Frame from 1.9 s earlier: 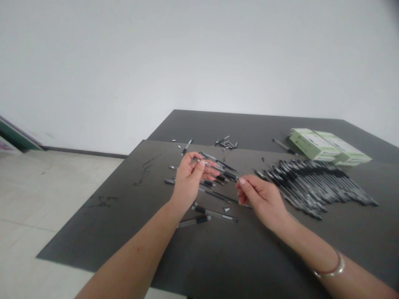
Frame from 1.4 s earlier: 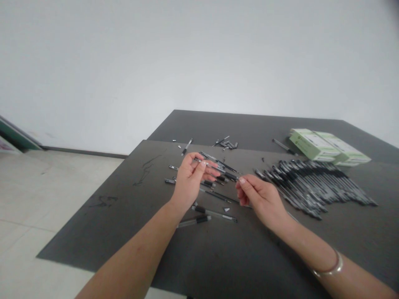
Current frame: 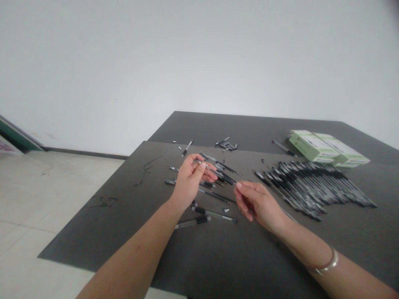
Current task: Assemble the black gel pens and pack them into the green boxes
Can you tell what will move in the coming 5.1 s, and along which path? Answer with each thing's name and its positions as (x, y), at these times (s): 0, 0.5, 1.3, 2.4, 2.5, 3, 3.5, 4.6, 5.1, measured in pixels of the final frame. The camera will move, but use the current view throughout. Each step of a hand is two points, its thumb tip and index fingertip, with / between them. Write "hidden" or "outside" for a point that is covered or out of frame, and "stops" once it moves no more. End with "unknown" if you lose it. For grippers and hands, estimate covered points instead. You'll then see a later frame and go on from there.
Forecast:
black gel pen: (216, 172) (204, 175) (207, 192) (210, 169) (210, 169) (214, 171) (213, 171) (206, 197) (214, 206)
clear pen cap: hidden hidden (221, 166) (239, 188) (240, 188) (244, 189) (238, 187) (240, 175) (227, 177)
left hand: (209, 163)/(203, 162) (197, 158)/(194, 153) (210, 164)/(208, 160) (199, 159)/(192, 156) (200, 159)/(193, 155) (203, 159)/(194, 156) (203, 159)/(194, 155) (212, 170)/(213, 167) (224, 178)/(224, 179)
right hand: (235, 183)/(239, 200) (230, 170)/(224, 171) (220, 167)/(220, 168) (236, 193)/(232, 186) (235, 193)/(232, 187) (235, 192)/(238, 188) (237, 193)/(234, 184) (245, 175)/(244, 174) (229, 176)/(226, 172)

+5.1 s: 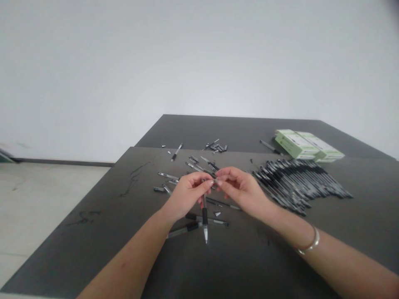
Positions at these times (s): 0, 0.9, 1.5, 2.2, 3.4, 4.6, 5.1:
black gel pen: (204, 212) (204, 217) (209, 233) (214, 237) (208, 237) (209, 207) (203, 196)
clear pen cap: (216, 180) (215, 182) (230, 199) (234, 210) (229, 196) (204, 179) (193, 171)
small black cap plug: (251, 161) (249, 160) (244, 200) (252, 215) (245, 187) (252, 161) (252, 161)
left hand: (214, 182)/(214, 183) (214, 184)/(215, 181) (226, 205)/(228, 196) (234, 220)/(234, 209) (225, 198)/(228, 196) (209, 182)/(211, 181) (197, 172)/(198, 167)
right hand: (218, 179)/(216, 175) (250, 159)/(249, 161) (248, 206)/(244, 201) (249, 219)/(258, 210) (247, 192)/(246, 185) (206, 176)/(206, 184) (222, 163)/(219, 161)

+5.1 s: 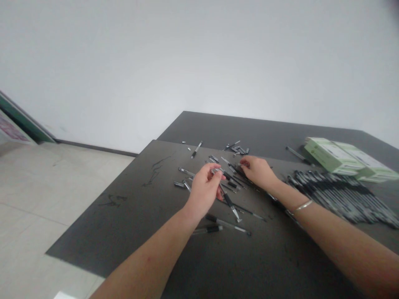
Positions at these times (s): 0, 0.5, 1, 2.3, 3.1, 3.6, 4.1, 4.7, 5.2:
black gel pen: (226, 198) (226, 192) (221, 178) (233, 182) (252, 189) (291, 197) (290, 200) (298, 200) hidden
clear pen cap: (216, 171) (212, 168) (201, 163) (213, 165) (224, 173) (218, 171) hidden hidden hidden
pen cap with black clip: hidden (236, 166) (244, 169) (256, 202) (280, 203) (293, 172) (275, 184) (284, 182) hidden
capped black gel pen: hidden hidden hidden hidden hidden (299, 219) (296, 213) (306, 211) hidden
left hand: (221, 172)/(221, 167) (217, 170)/(219, 164) (210, 163)/(199, 154) (223, 169)/(217, 161) (234, 175)/(229, 171) (223, 176)/(223, 168) (208, 173)/(209, 162) (210, 178)/(216, 175) (212, 179)/(217, 180)
right hand: (243, 166)/(240, 164) (233, 169)/(234, 170) (240, 170)/(238, 174) (253, 206)/(251, 202) (261, 198)/(258, 191) (284, 179)/(290, 192) (277, 197)/(283, 198) (291, 192)/(296, 195) (296, 190)/(298, 192)

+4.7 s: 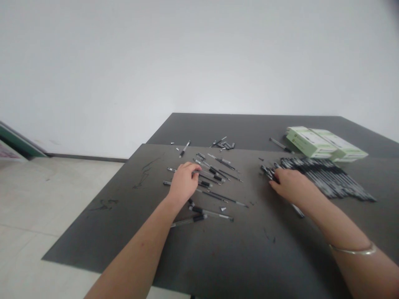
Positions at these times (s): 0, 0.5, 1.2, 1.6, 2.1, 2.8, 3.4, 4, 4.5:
black ink refill: (215, 197) (215, 197) (215, 197) (215, 197) (215, 197) (215, 197) (215, 197) (214, 196) (238, 179)
left hand: (196, 174)/(202, 172) (199, 175)/(204, 176) (200, 176)/(204, 176) (200, 176)/(204, 175) (200, 176)/(204, 176) (199, 175)/(205, 174) (186, 168)/(194, 164) (199, 175)/(204, 171) (199, 175)/(203, 176)
right hand: (272, 180)/(277, 182) (277, 178)/(280, 179) (266, 179)/(265, 180) (275, 174)/(274, 175) (273, 178)/(273, 174) (257, 184)/(256, 186) (225, 186)/(223, 188) (226, 189)/(226, 192) (253, 183)/(247, 182)

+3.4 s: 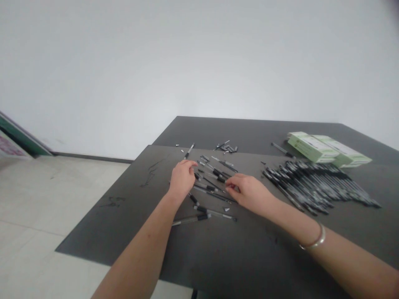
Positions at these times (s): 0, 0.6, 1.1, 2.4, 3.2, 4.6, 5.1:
clear pen barrel with black grip: (214, 176) (214, 176) (215, 178) (219, 168) (230, 175) (234, 178) (233, 176)
black ink refill: (219, 198) (218, 196) (241, 181) (259, 170) (263, 184) (290, 165) (287, 165)
left hand: (192, 169)/(199, 166) (203, 176)/(208, 173) (203, 177)/(207, 177) (207, 171)/(211, 170) (217, 178)/(221, 178) stops
right hand: (229, 188)/(227, 189) (229, 190)/(230, 193) (256, 185)/(250, 184) (280, 173)/(278, 169) (279, 173)/(276, 171) (310, 163)/(311, 160) (308, 164)/(310, 160)

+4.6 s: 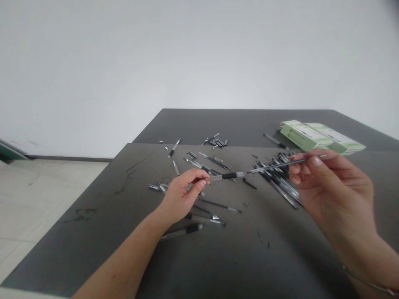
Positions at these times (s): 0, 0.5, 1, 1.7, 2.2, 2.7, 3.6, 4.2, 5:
clear pen barrel with black grip: (222, 177) (222, 175) (227, 182) (212, 167) (200, 160) (198, 159) (217, 172) (220, 176) (222, 179)
black ink refill: (285, 164) (282, 164) (240, 180) (219, 163) (205, 156) (203, 155) (223, 170) (226, 175) (226, 179)
silver pen tip cone: hidden hidden hidden hidden hidden hidden (253, 166) (250, 172) (244, 178)
left hand: (203, 183)/(209, 181) (203, 181)/(208, 182) (208, 186)/(213, 185) (197, 176)/(203, 174) (187, 171)/(192, 167) (186, 170)/(190, 166) (200, 178)/(205, 177) (202, 180)/(208, 179) (202, 181)/(209, 182)
right hand: (309, 160)/(311, 157) (308, 161)/(310, 157) (256, 182)/(254, 178) (248, 177)/(245, 174) (224, 150)/(219, 149) (216, 150)/(212, 151) (250, 169)/(248, 163) (249, 176)/(245, 171) (245, 181)/(240, 180)

